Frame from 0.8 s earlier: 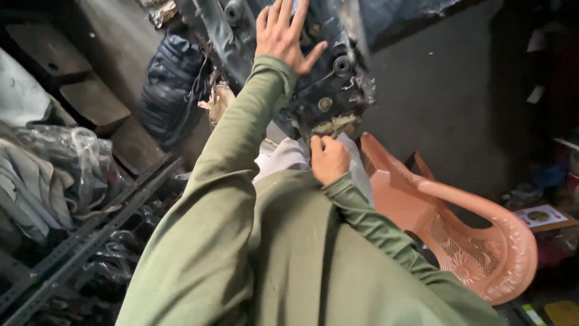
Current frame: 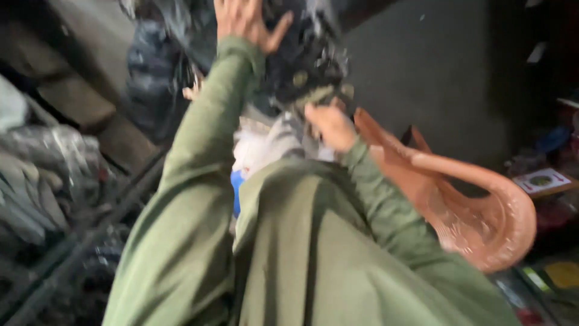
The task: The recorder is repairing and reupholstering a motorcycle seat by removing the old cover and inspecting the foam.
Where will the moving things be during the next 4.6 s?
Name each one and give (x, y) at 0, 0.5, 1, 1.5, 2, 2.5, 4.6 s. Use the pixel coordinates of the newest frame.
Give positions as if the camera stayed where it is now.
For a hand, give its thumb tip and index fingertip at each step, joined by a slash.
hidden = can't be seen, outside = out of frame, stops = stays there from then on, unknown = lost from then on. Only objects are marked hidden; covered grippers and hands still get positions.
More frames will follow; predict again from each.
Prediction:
black motorcycle seat: (253, 23) (278, 52) (264, 9) outside outside outside outside
right hand: (306, 112)/(309, 127) (279, 108)/(298, 83) (297, 109)/(298, 110) (294, 98)/(298, 108) (357, 62)/(349, 75) (349, 68)/(356, 50) outside

